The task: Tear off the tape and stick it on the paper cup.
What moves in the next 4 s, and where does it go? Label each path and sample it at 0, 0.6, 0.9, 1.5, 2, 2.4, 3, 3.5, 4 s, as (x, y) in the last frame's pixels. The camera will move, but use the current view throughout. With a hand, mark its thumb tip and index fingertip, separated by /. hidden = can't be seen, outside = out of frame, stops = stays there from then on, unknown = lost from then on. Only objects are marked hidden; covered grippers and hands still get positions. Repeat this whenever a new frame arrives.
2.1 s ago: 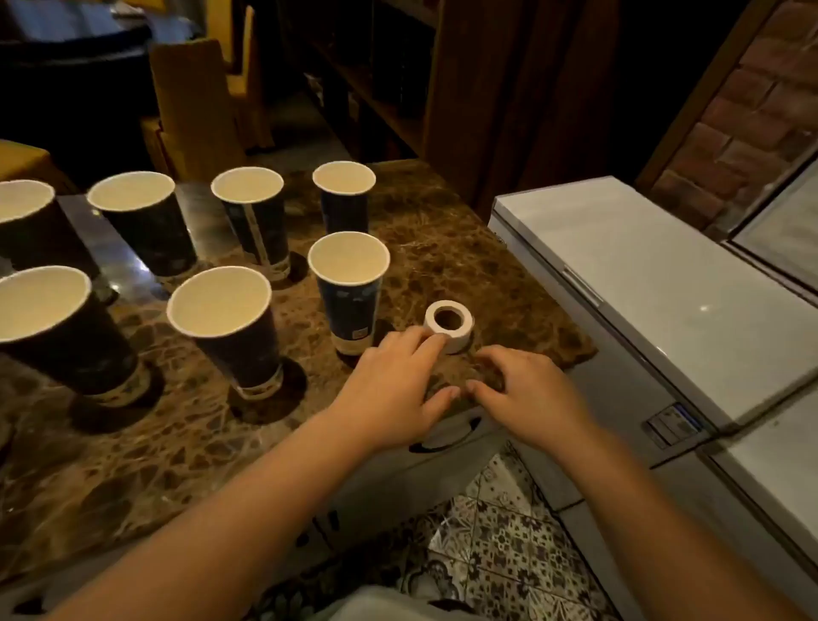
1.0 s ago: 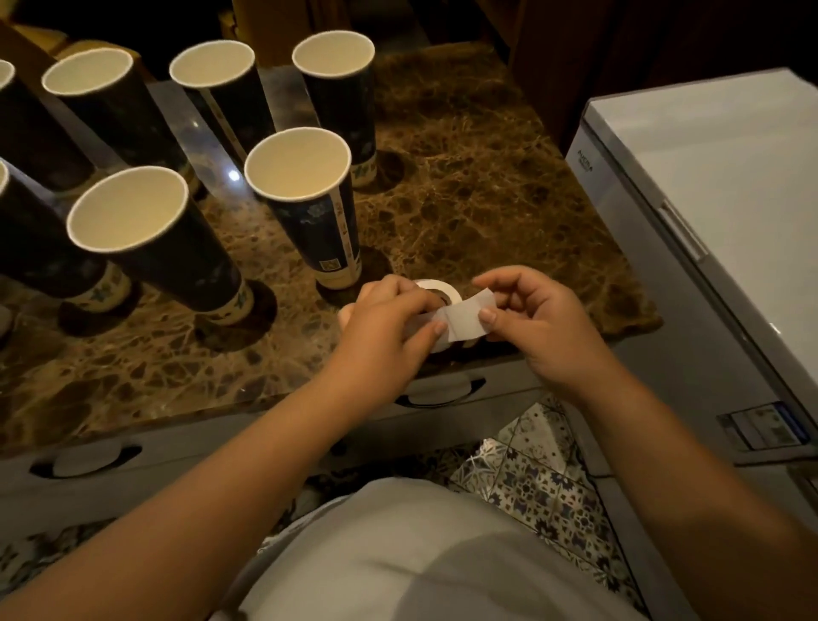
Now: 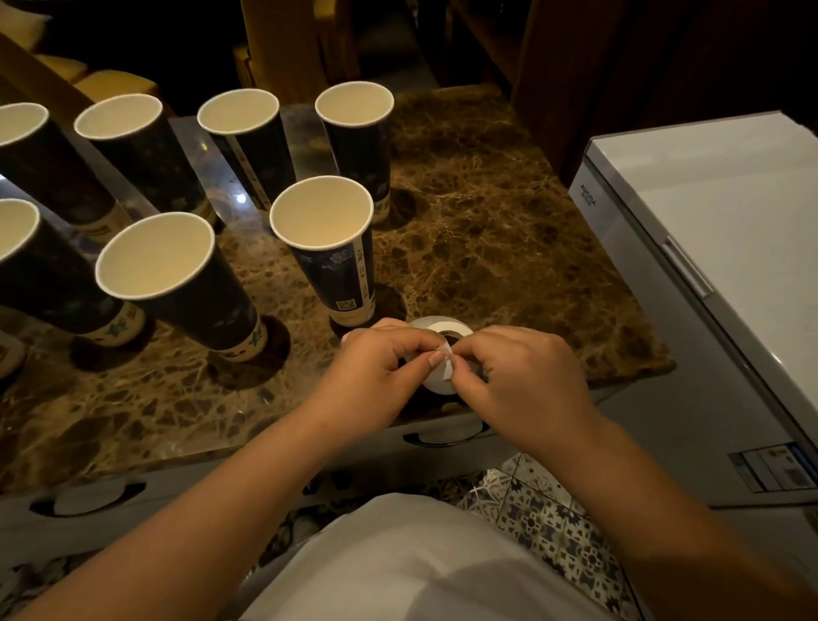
white tape roll: (442, 348) (460, 355) (444, 350) stops
white tape piece: (446, 359) (505, 310) (458, 356) (385, 385) (179, 427) outside outside outside outside
left hand: (440, 352)/(460, 352) (461, 321)/(457, 323) (445, 331)/(457, 356) (378, 381)/(380, 396) (205, 418)/(177, 466) outside outside outside outside
right hand: (453, 353)/(456, 359) (534, 306)/(518, 314) (474, 349)/(474, 349) (400, 376)/(398, 373) (224, 411)/(216, 403) (20, 463)/outside outside outside outside

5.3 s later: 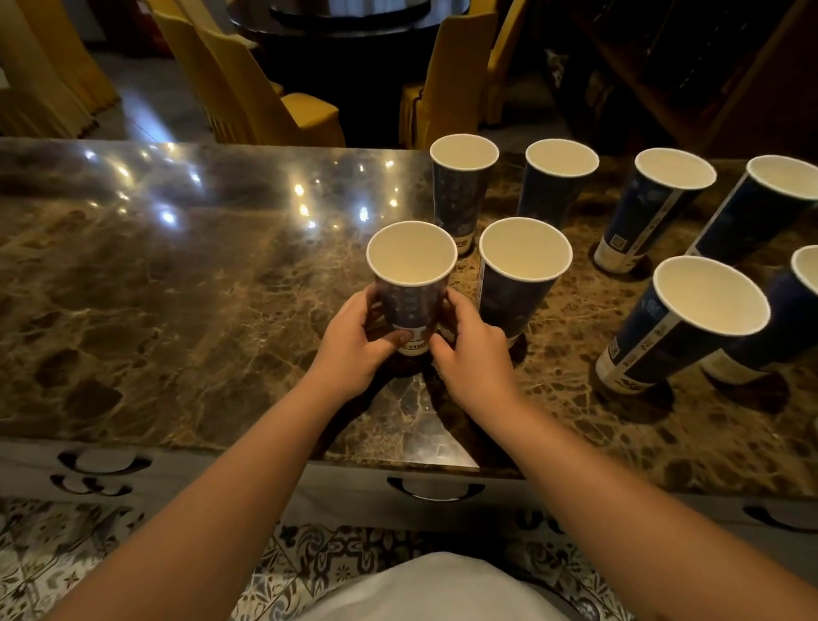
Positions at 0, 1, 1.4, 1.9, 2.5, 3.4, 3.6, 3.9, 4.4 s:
blue paper cup: (412, 284) (401, 302) stops
left hand: (411, 333)/(392, 286) (578, 506)/(551, 417) outside outside outside outside outside outside outside
right hand: (432, 332)/(445, 281) (574, 524)/(586, 427) outside outside outside outside outside outside outside

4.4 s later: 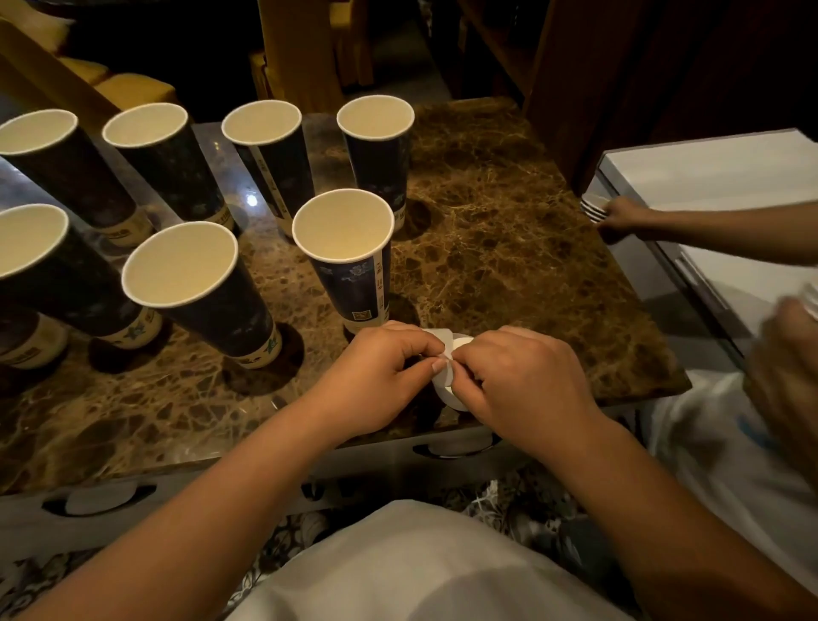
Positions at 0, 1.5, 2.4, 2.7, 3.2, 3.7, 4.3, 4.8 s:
white tape roll: (450, 371) (470, 374) stops
blue paper cup: (70, 278) (70, 278) (70, 278) (68, 269) outside outside outside outside
white tape piece: (446, 362) (259, 470) (74, 458) (75, 465) outside (13, 410) outside (6, 421)
left hand: (443, 360)/(459, 363) (251, 473)/(243, 484) (85, 369)/(22, 308) (129, 331)/(59, 284) (6, 430)/(53, 369) outside/(52, 374) outside/(38, 401) outside/(19, 346)
right hand: (453, 358)/(466, 376) (261, 468)/(269, 474) (86, 459)/(77, 469) (89, 468)/(69, 480) (2, 416)/outside (13, 411)/(17, 417) outside/(14, 391) outside/(43, 331)

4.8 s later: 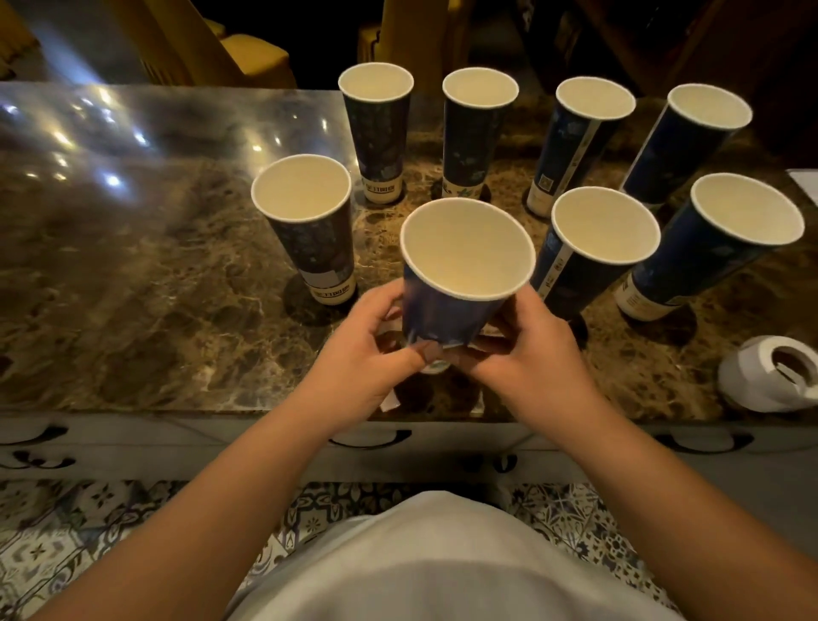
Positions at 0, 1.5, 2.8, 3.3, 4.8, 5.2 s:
white tape roll: (771, 374) (771, 374) (798, 371) (774, 374) (807, 356) (817, 354)
blue paper cup: (458, 282) (432, 243) stops
white tape piece: (437, 348) (434, 290) stops
white tape piece: hidden hidden hidden (813, 365) outside outside
left hand: (445, 344)/(431, 282) (480, 440)/(464, 347) outside/(811, 374) (801, 394)/(808, 361) outside outside
right hand: (437, 352)/(468, 271) (480, 457)/(501, 354) outside outside outside outside

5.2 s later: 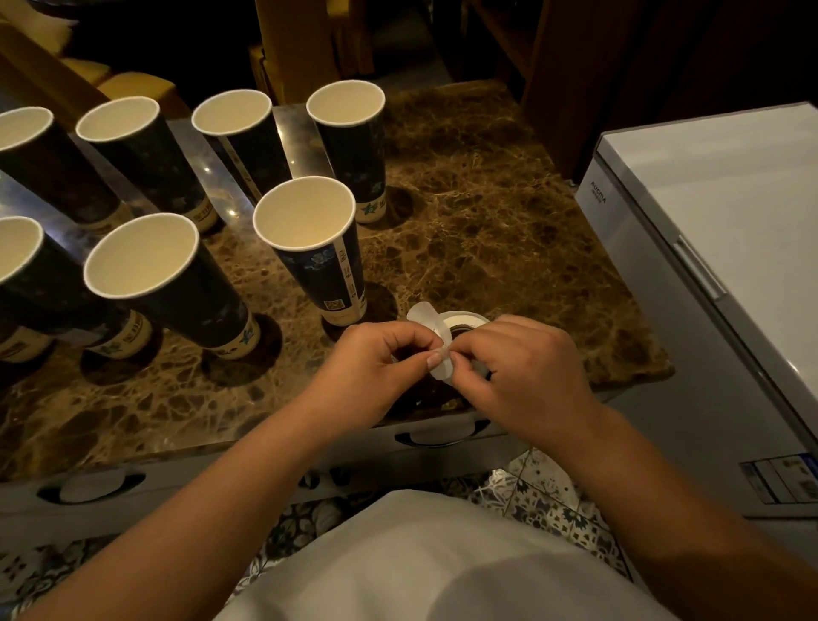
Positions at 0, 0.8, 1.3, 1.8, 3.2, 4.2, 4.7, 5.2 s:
blue paper cup: (173, 284) (173, 284) (173, 284) (173, 284) (137, 344) (157, 294) (176, 268) (173, 266)
white tape piece: (445, 356) (454, 347) (416, 361) (275, 376) (182, 367) (184, 359) (203, 317) (207, 316)
left hand: (439, 354)/(452, 353) (447, 322)/(451, 350) (403, 358)/(408, 375) (211, 375)/(209, 390) (172, 390)/(195, 342) (178, 353)/(160, 298) (184, 319)/(170, 271) (210, 388)/(202, 347)
right hand: (451, 349)/(457, 355) (470, 339)/(473, 351) (429, 353)/(425, 338) (295, 364)/(288, 367) (182, 365)/(189, 366) (198, 345)/(201, 294) (222, 317)/(224, 273) (234, 382)/(246, 316)

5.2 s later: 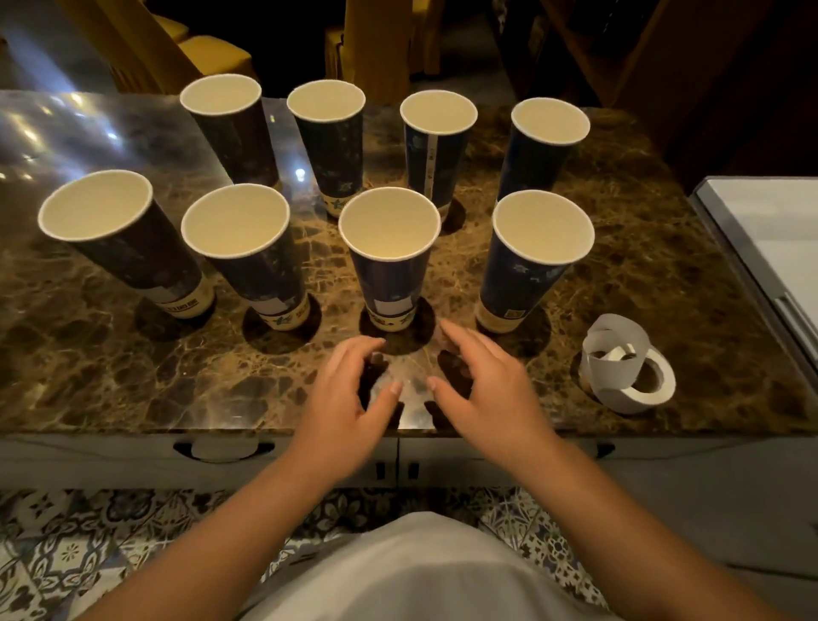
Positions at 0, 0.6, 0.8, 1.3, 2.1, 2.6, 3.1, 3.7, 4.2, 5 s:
white tape roll: (629, 369) (630, 370) (628, 371) (639, 364) (640, 356) (644, 374) (634, 369) (637, 371) (634, 378) (634, 378)
white tape piece: hidden hidden hidden hidden (670, 370) (661, 353) (665, 369) (762, 325) (707, 376) (666, 371)
left hand: (399, 377)/(388, 335) (608, 389)/(607, 348) (611, 392)/(601, 377) (661, 370)/(645, 365) (653, 378)/(655, 374) (649, 361)/(658, 364) (662, 372)/(674, 378) (650, 347)/(651, 308) (688, 353)/(705, 370) (604, 365)/(608, 373)
right hand: (426, 375)/(440, 313) (630, 413)/(648, 387) (644, 409)/(642, 388) (670, 359)/(674, 309) (727, 351)/(765, 357) (680, 359)/(682, 351) (677, 374)/(670, 378) (775, 326)/(772, 341) (743, 369)/(731, 383) (675, 360)/(680, 359)

